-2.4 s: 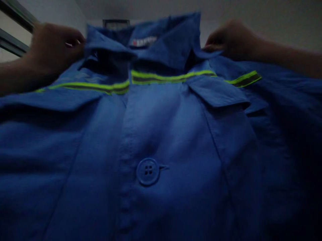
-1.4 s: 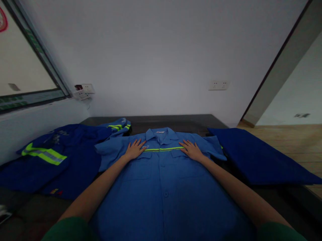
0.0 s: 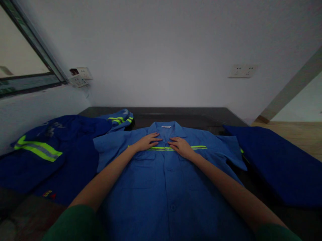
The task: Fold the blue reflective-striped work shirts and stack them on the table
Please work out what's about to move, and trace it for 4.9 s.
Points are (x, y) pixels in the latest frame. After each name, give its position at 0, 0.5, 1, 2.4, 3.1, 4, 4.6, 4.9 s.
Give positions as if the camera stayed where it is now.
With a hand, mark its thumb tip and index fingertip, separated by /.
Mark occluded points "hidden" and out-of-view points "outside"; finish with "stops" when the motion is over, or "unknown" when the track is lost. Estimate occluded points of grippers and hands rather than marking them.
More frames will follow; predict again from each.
light blue work shirt with reflective stripe: (168, 184) (167, 178) (167, 178) (165, 177) (166, 177) (166, 175) (163, 177) (162, 178)
left hand: (158, 144)/(162, 140) (153, 125)/(152, 125) (153, 124)/(152, 123) (155, 126)/(156, 123) (157, 127)/(154, 120) (142, 127)/(142, 128) (142, 126)/(141, 126) (127, 136)/(130, 131)
right hand: (170, 147)/(167, 143) (178, 124)/(179, 124) (176, 124)/(172, 122) (175, 123)/(174, 124) (176, 123)/(175, 121) (163, 123)/(162, 121) (153, 123)/(151, 123) (147, 129)/(148, 125)

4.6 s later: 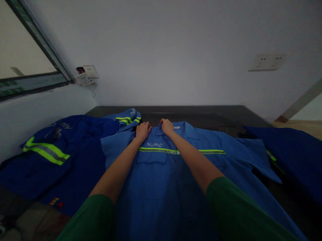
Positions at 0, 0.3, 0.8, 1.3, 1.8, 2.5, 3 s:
light blue work shirt with reflective stripe: (176, 183) (175, 185) (175, 187) (180, 194) (178, 193) (180, 188) (183, 192)
left hand: (151, 127)/(150, 127) (136, 138)/(139, 132) (126, 144)/(126, 134) (130, 145)/(133, 138) (157, 141)/(157, 134) (202, 137)/(200, 131) unknown
right hand: (163, 123)/(160, 123) (157, 129)/(158, 125) (158, 133)/(158, 126) (209, 134)/(206, 126) (249, 154)/(249, 145) (267, 150)/(263, 132) (246, 155)/(238, 145)

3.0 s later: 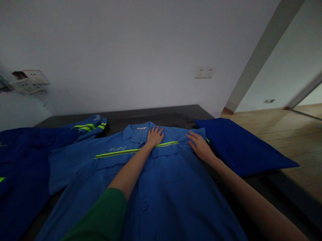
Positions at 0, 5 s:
light blue work shirt with reflective stripe: (145, 183) (154, 229)
right hand: (190, 141)/(186, 135) (138, 151)/(139, 145)

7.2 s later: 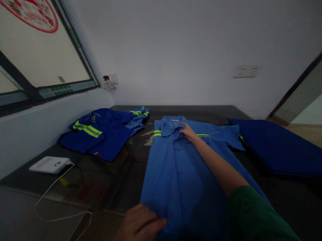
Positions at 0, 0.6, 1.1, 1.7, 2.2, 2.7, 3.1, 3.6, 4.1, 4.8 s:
light blue work shirt with reflective stripe: (187, 175) (185, 160) stops
right hand: (179, 133)/(178, 125) (174, 130)/(173, 130) (181, 132)/(181, 125) (182, 133)/(182, 124) (187, 127)/(187, 121) (174, 141)/(169, 137) (172, 139)/(170, 138) (173, 140)/(171, 138) (174, 142)/(172, 142) (179, 145)/(174, 143)

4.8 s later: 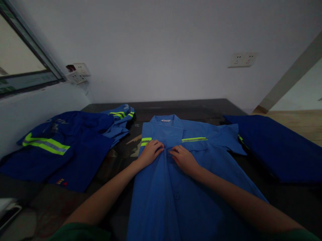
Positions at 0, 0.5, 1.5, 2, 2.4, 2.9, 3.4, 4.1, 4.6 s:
left hand: (164, 149)/(164, 149) (163, 150)/(165, 147) (160, 146)/(161, 138) (160, 149)/(159, 139) (161, 149)/(163, 140) (164, 152)/(166, 150) (164, 151)/(166, 148) (163, 151)/(166, 144) (165, 151)/(166, 142)
right hand: (173, 156)/(167, 153) (173, 157)/(168, 155) (164, 152)/(167, 149) (164, 163)/(161, 155) (167, 162)/(162, 153) (171, 159)/(168, 156) (167, 157)/(166, 153) (168, 152)/(166, 148) (165, 148)/(164, 147)

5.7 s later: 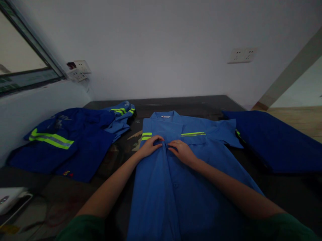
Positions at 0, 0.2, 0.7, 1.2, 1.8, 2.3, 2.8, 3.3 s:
left hand: (161, 145)/(163, 142) (161, 145)/(163, 142) (162, 144)/(164, 141) (163, 143)/(164, 144) (162, 145)/(165, 145) (163, 149)/(165, 141) (154, 127)/(153, 122) (153, 124)/(151, 119)
right hand: (168, 149)/(166, 146) (169, 153)/(165, 148) (172, 150)/(171, 149) (172, 154)/(166, 150) (171, 154)/(165, 152) (168, 161)/(164, 156) (163, 158)/(160, 149) (163, 153)/(160, 145)

